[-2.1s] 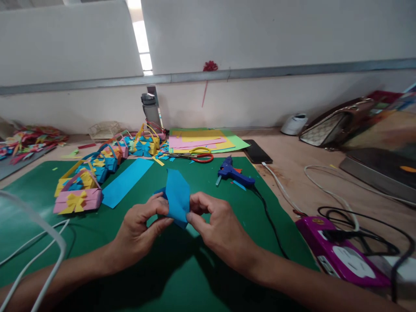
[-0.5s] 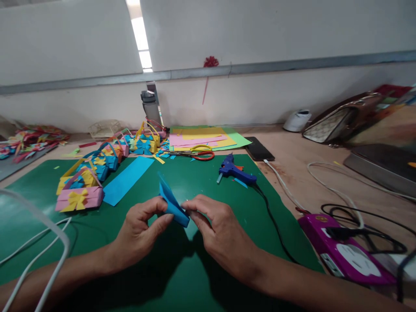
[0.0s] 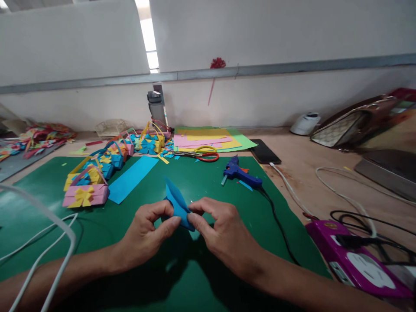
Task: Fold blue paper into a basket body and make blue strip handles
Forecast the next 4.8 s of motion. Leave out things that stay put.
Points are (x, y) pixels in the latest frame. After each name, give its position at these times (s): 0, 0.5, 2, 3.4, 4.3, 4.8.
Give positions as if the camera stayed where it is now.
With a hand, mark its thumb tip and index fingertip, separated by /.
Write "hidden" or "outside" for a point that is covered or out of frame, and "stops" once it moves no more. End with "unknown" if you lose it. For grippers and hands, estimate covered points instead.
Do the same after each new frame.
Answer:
folded blue paper basket body: (178, 205) (183, 205) (185, 199) (182, 197) (175, 196) (178, 203)
left hand: (180, 216)/(169, 229) (180, 224)/(183, 214) (180, 217)/(183, 209) (176, 210)/(177, 217) (167, 212)/(173, 216) (169, 216)/(178, 219)
right hand: (189, 213)/(185, 214) (199, 207)/(196, 218) (197, 209)/(190, 213) (196, 212)/(194, 222) (204, 210)/(198, 214) (197, 221)/(195, 226)

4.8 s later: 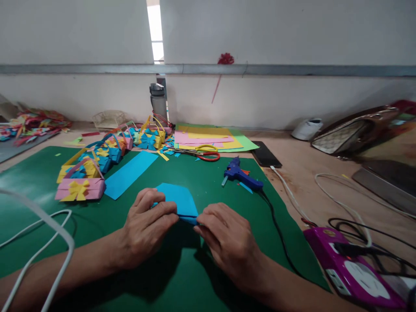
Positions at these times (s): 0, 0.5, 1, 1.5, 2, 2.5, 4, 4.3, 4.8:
left hand: (169, 217)/(178, 220) (171, 218)/(178, 222) (173, 223)/(179, 226) (174, 223)/(178, 227) (173, 227)/(180, 231) (178, 225)/(181, 220) (176, 223)/(183, 229) (178, 223)/(182, 229) (177, 231)/(181, 236)
right hand: (198, 223)/(195, 228) (197, 220)/(198, 230) (191, 226)/(193, 225) (194, 224)/(191, 229) (187, 228)/(186, 232) (187, 226)/(187, 236) (197, 222)/(195, 227) (192, 229)/(193, 235) (191, 230)/(194, 242)

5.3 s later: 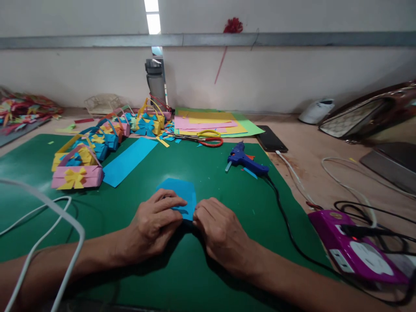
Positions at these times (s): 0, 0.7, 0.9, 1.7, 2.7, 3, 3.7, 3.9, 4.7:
folded blue paper basket body: (181, 196) (181, 197) (183, 197) (182, 194) (192, 191) (195, 196) (194, 190) (202, 191) (197, 194)
left hand: (179, 217)/(183, 223) (177, 216)/(184, 218) (179, 218)/(184, 222) (177, 210)/(181, 215) (189, 200)/(192, 207) (196, 206)/(202, 213) (196, 203)/(201, 209) (184, 190)/(191, 185) (184, 192)/(185, 185)
right hand: (198, 216)/(197, 229) (196, 221)/(192, 225) (198, 220)/(192, 225) (203, 210)/(196, 214) (202, 208)/(200, 208) (205, 209)/(202, 217) (206, 208)/(205, 219) (214, 199)/(213, 210) (212, 202)/(209, 211)

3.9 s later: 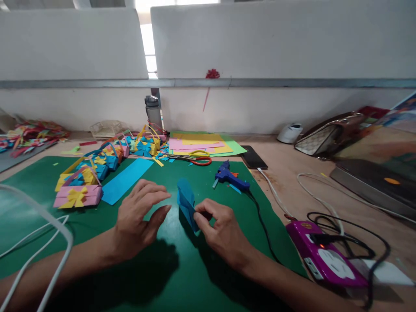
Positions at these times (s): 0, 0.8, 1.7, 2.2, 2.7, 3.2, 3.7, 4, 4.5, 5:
folded blue paper basket body: (187, 205) (184, 208) (182, 205) (184, 198) (182, 200) (178, 203) (179, 212) (182, 219) (182, 212) (179, 208)
left hand: (171, 203)/(176, 199) (174, 207)/(174, 200) (178, 217)/(180, 216) (175, 213)/(175, 215) (179, 224)/(184, 227) (165, 191)/(164, 192) (172, 212)/(160, 218) (170, 216)/(158, 228) (172, 214)/(168, 222) (174, 210)/(172, 221)
right hand: (197, 212)/(196, 221) (195, 214)/(192, 222) (197, 208)/(195, 216) (195, 207)/(194, 212) (196, 208)/(204, 223) (197, 205)/(206, 218) (195, 214)/(205, 222) (199, 208)/(199, 216) (205, 193)/(204, 186) (186, 226)/(182, 222)

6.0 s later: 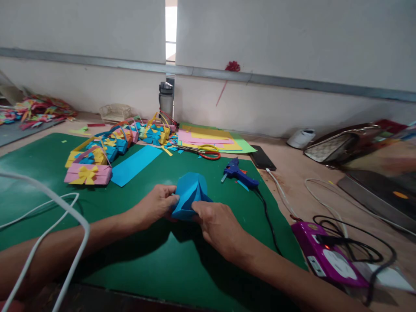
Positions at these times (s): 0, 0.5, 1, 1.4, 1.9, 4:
folded blue paper basket body: (191, 197) (191, 194) (195, 194) (190, 199) (185, 222) (183, 216)
left hand: (186, 201)/(183, 204) (185, 196)/(179, 202) (185, 202)/(172, 212) (172, 179)/(175, 179) (191, 214)/(189, 190) unknown
right hand: (203, 218)/(199, 224) (188, 217)/(183, 219) (194, 214)/(189, 223) (185, 215)/(201, 224) (190, 210)/(193, 216) (199, 225)/(181, 208)

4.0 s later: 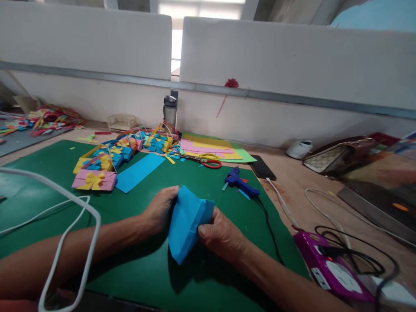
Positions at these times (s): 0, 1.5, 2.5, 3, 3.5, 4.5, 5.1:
folded blue paper basket body: (187, 222) (194, 216) (189, 207) (193, 204) (197, 200) (190, 208) (191, 209)
right hand: (202, 230)/(184, 214) (196, 199)/(192, 200) (207, 193)/(195, 196) (203, 209)/(195, 199) (204, 211)/(202, 222) (194, 223)/(193, 236) (195, 239)/(182, 236)

